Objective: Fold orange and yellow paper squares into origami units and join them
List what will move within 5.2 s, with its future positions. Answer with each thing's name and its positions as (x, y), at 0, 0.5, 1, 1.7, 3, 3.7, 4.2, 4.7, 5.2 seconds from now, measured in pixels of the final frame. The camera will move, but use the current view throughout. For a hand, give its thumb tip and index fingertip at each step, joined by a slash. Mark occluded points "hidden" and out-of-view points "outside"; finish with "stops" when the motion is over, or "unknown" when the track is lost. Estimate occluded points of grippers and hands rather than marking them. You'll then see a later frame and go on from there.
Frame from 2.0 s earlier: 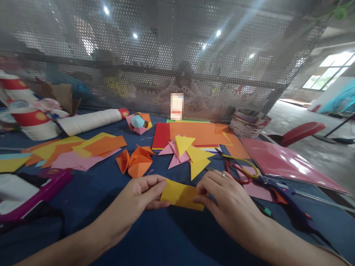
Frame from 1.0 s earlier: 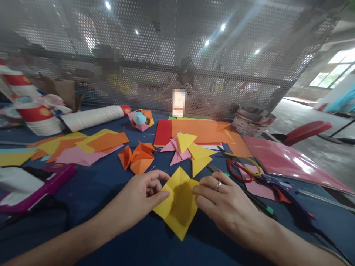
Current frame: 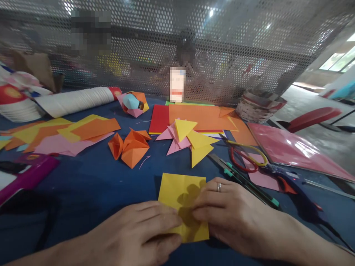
yellow origami paper square: (184, 205) (179, 202) (177, 200) (177, 198) (182, 200) (180, 204) (180, 205) (186, 202) (187, 200)
left hand: (170, 239)/(186, 241) (172, 239)/(183, 240) (165, 238)/(183, 240) (173, 239)/(188, 235) (166, 241)/(188, 232) (169, 247)/(180, 207) unknown
right hand: (205, 218)/(197, 226) (185, 210)/(195, 212) (185, 207)/(193, 211) (185, 207)/(194, 210) (207, 207)/(190, 189) (209, 203)/(192, 188) (208, 218)/(186, 229) (203, 240)/(185, 247) (202, 244)/(185, 247)

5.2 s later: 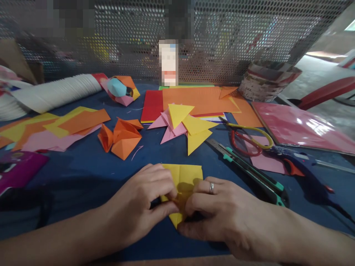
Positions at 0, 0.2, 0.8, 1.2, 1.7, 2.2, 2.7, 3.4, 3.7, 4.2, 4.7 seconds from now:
left hand: (178, 198)/(172, 206) (178, 197)/(173, 204) (175, 195)/(167, 194) (170, 191)/(159, 195) (169, 191)/(160, 195) (166, 188)/(157, 199) (166, 186)/(156, 194) (156, 183)/(164, 184) (149, 228)/(178, 223) unknown
right hand: (197, 233)/(180, 235) (200, 237)/(179, 230) (191, 248)/(170, 227) (190, 247)/(170, 226) (188, 250)/(169, 226) (189, 237)/(171, 225) (187, 236)/(170, 225) (187, 259)/(171, 228) (186, 260)/(171, 227) (187, 264)/(173, 229) (211, 169)/(190, 157)

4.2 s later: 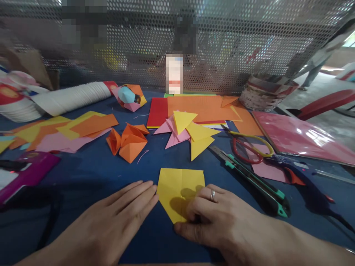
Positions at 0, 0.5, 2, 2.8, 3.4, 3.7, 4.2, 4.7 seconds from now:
yellow origami paper square: (180, 192) (182, 191) (189, 188) (180, 192) (177, 191) (177, 190) (176, 188) (177, 187)
right hand: outside/(176, 233) (213, 175)/(194, 162) (216, 179)/(210, 191) (189, 209)/(192, 212) (182, 195)/(191, 200) (183, 195)/(192, 199) (186, 195)/(193, 199) (188, 198)/(188, 192)

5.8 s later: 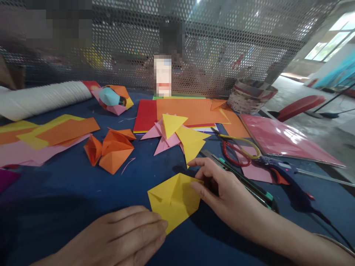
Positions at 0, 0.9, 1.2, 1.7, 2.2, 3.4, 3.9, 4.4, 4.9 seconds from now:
yellow origami paper square: (174, 201) (171, 206) (169, 206) (168, 204) (167, 204) (171, 201) (169, 204) (171, 206) (170, 222)
left hand: (156, 253)/(167, 241) (152, 228)/(163, 223) (159, 249)/(165, 241) (151, 253)/(164, 240) (146, 255)/(163, 239) (160, 251)/(172, 238) unknown
right hand: (196, 183)/(189, 169) (186, 238)/(186, 246) (181, 228)/(182, 230) (179, 205)/(185, 215) (181, 206)/(184, 215) (185, 210)/(183, 198) (189, 209)/(179, 195) (194, 205)/(183, 194) (197, 214)/(180, 182)

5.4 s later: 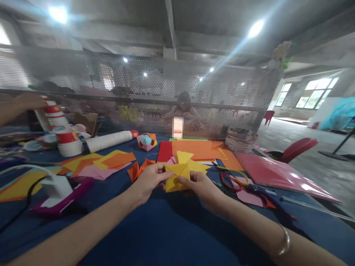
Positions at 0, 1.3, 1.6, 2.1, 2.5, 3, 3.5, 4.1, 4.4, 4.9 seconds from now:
yellow origami paper square: (177, 177) (178, 184) (179, 184) (178, 186) (176, 188) (183, 179) (182, 177) (182, 178) (182, 181) (181, 185)
left hand: (176, 170)/(176, 168) (176, 178)/(176, 178) (176, 183)/(178, 177) (175, 173)/(177, 174) (174, 172)/(175, 174) (174, 175)/(178, 172) (177, 185)/(171, 181) (176, 185)/(176, 177) (174, 183)/(176, 177) (174, 183)/(178, 173)
right hand: (177, 175)/(174, 180) (179, 187)/(182, 189) (180, 185)/(181, 190) (180, 188)/(181, 194) (179, 191)/(181, 197) (183, 181)/(186, 187) (184, 181)/(185, 187) (182, 180)/(182, 186) (182, 182)/(182, 186) (180, 190)/(181, 193)

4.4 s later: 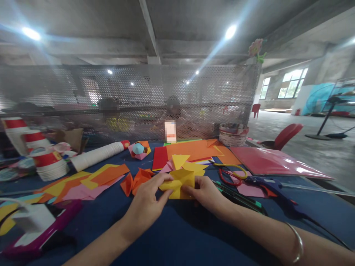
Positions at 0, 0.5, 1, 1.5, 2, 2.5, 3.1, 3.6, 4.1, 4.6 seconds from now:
yellow origami paper square: (180, 184) (178, 188) (178, 191) (177, 195) (173, 189) (178, 192) (174, 183) (179, 184) (173, 202) (170, 202)
left hand: (170, 188)/(173, 181) (171, 188)/(174, 176) (172, 186)/(175, 169) (171, 194)/(180, 193) (175, 186)/(174, 187) (179, 194)/(179, 193) (179, 194)/(178, 194) (181, 195)/(180, 199) (169, 193)/(177, 186) (175, 187)/(174, 186)
right hand: (179, 186)/(180, 189) (179, 194)/(180, 198) (177, 197)/(181, 198) (185, 197)/(182, 200) (173, 204)/(172, 189) (186, 191)/(180, 191) (180, 189)/(181, 194) (183, 185)/(181, 192) (183, 199)/(189, 206) (179, 197)/(177, 197)

